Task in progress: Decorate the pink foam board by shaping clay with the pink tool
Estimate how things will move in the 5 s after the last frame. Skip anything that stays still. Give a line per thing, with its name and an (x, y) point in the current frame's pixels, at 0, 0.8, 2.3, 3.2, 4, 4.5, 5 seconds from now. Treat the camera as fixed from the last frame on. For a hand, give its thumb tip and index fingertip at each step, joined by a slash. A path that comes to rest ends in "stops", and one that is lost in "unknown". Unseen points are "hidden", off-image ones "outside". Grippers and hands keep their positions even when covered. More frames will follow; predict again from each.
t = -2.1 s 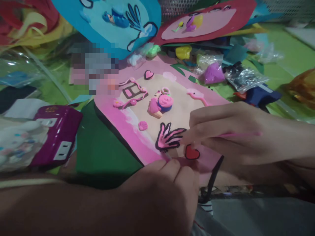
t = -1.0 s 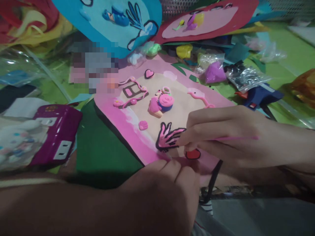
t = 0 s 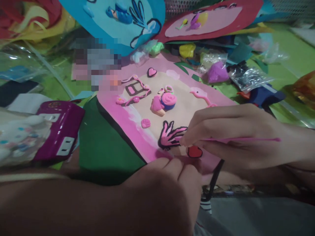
pink plastic sculpting tool: (230, 140) (229, 138) (234, 136) (225, 132) (230, 130) (209, 105) (236, 93)
right hand: (198, 140)/(186, 149) (200, 137)/(187, 150) (202, 136)/(188, 149) (197, 137)/(187, 146) (200, 135)/(190, 146) (211, 117)/(190, 78) (200, 106)/(189, 133)

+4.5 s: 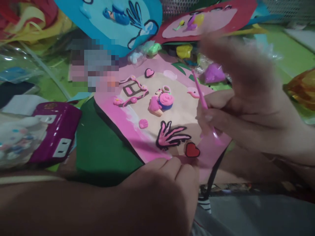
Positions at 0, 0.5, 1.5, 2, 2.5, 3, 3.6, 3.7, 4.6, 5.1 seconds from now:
pink plastic sculpting tool: (204, 105) (230, 93) (213, 132) (211, 134) (217, 134) (216, 131) (216, 131) (214, 132) (210, 131) (212, 129)
left hand: (184, 190)/(183, 195) (184, 189)/(188, 181) (181, 189)/(186, 186) (185, 192)/(191, 178) (186, 189)/(189, 183) (183, 188)/(187, 186) stops
right hand: (207, 116)/(185, 79) (196, 106)/(186, 133) (191, 134)/(188, 146) (197, 135)/(202, 147) (199, 140)/(208, 147) (194, 134)/(191, 146) (195, 135)/(199, 148) (194, 134)/(193, 148) (190, 135)/(191, 145) (190, 135)/(193, 144)

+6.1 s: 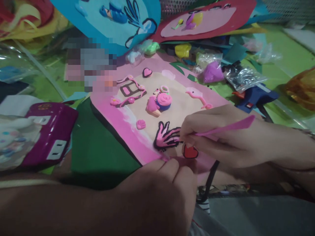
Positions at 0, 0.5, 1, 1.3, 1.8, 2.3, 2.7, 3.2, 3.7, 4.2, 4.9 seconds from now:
pink plastic sculpting tool: (216, 130) (216, 137) (213, 135) (216, 136) (213, 135) (212, 133) (217, 129) (217, 129) (217, 128) (215, 133) (213, 129)
left hand: (180, 192)/(187, 186) (183, 192)/(186, 186) (179, 188)/(187, 183) (183, 188)/(185, 185) (181, 191)/(190, 180) (186, 190)/(185, 192) (186, 185)/(184, 182) (187, 197)/(193, 177) (187, 188)/(189, 179) (182, 190)/(186, 183) (184, 192)/(185, 186)
right hand: (189, 135)/(190, 145) (193, 139)/(201, 150) (190, 138)/(190, 148) (193, 140)/(206, 149) (190, 138)/(191, 148) (190, 138)/(202, 148) (197, 136)/(201, 147) (199, 136)/(203, 147) (198, 134)/(200, 147) (196, 137)/(196, 148) (195, 136)/(202, 149)

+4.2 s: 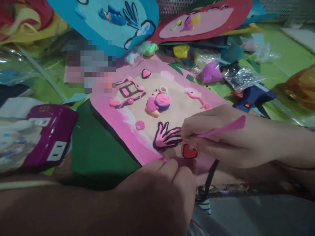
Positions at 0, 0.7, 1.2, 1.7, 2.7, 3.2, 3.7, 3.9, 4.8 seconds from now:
pink plastic sculpting tool: (213, 132) (211, 129) (213, 126) (209, 128) (215, 121) (209, 129) (211, 129) (213, 125) (212, 123)
left hand: (181, 190)/(186, 183) (183, 193)/(184, 187) (182, 190)/(188, 178) (183, 192)/(184, 189) (184, 192)/(186, 184) (183, 193)/(188, 182) stops
right hand: (194, 137)/(195, 148) (193, 136)/(200, 149) (194, 133)/(200, 145) (193, 137)/(201, 152) (191, 133)/(198, 147) (193, 137)/(200, 151) (192, 137)/(198, 152) (190, 134)/(196, 149) (189, 134)/(199, 148)

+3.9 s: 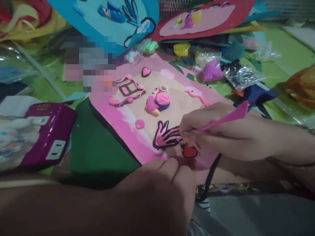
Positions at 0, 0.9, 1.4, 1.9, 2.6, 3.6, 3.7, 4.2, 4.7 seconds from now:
pink plastic sculpting tool: (214, 124) (213, 122) (216, 121) (218, 121) (216, 121) (214, 146) (212, 153) (226, 152) (241, 164)
left hand: (183, 190)/(188, 180) (183, 190)/(188, 180) (182, 187)/(185, 181) (183, 191)/(185, 184) (183, 191)/(186, 183) (183, 190)/(188, 175) (184, 191)/(187, 175) (196, 212)/(201, 202) (208, 219)/(186, 227)
right hand: (190, 133)/(197, 148) (189, 133)/(199, 147) (191, 135)/(203, 150) (191, 134)/(200, 149) (190, 132)/(199, 148) (189, 144)/(179, 151) (191, 149)/(180, 158) (189, 152)/(185, 158) (200, 199)/(210, 196)

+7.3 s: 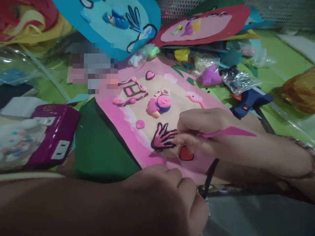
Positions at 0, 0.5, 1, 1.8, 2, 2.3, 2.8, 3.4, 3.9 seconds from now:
pink plastic sculpting tool: (216, 134) (216, 132) (211, 133) (247, 122) hidden hidden hidden (207, 102) (203, 117)
left hand: (179, 210)/(182, 205) (179, 205)/(184, 203) (187, 201)/(183, 207) (188, 192)/(185, 197) (198, 202)/(190, 195) (196, 200)/(190, 194) (194, 200)/(188, 196) (185, 197)/(186, 203) (183, 196)/(182, 207)
right hand: (174, 133)/(192, 146) (175, 134)/(189, 147) (172, 136)/(189, 150) (201, 112)/(187, 123) (168, 97)/(143, 89) (112, 76)/(109, 67) (115, 61)/(119, 70) (184, 121)/(187, 117) (187, 132)/(183, 135)

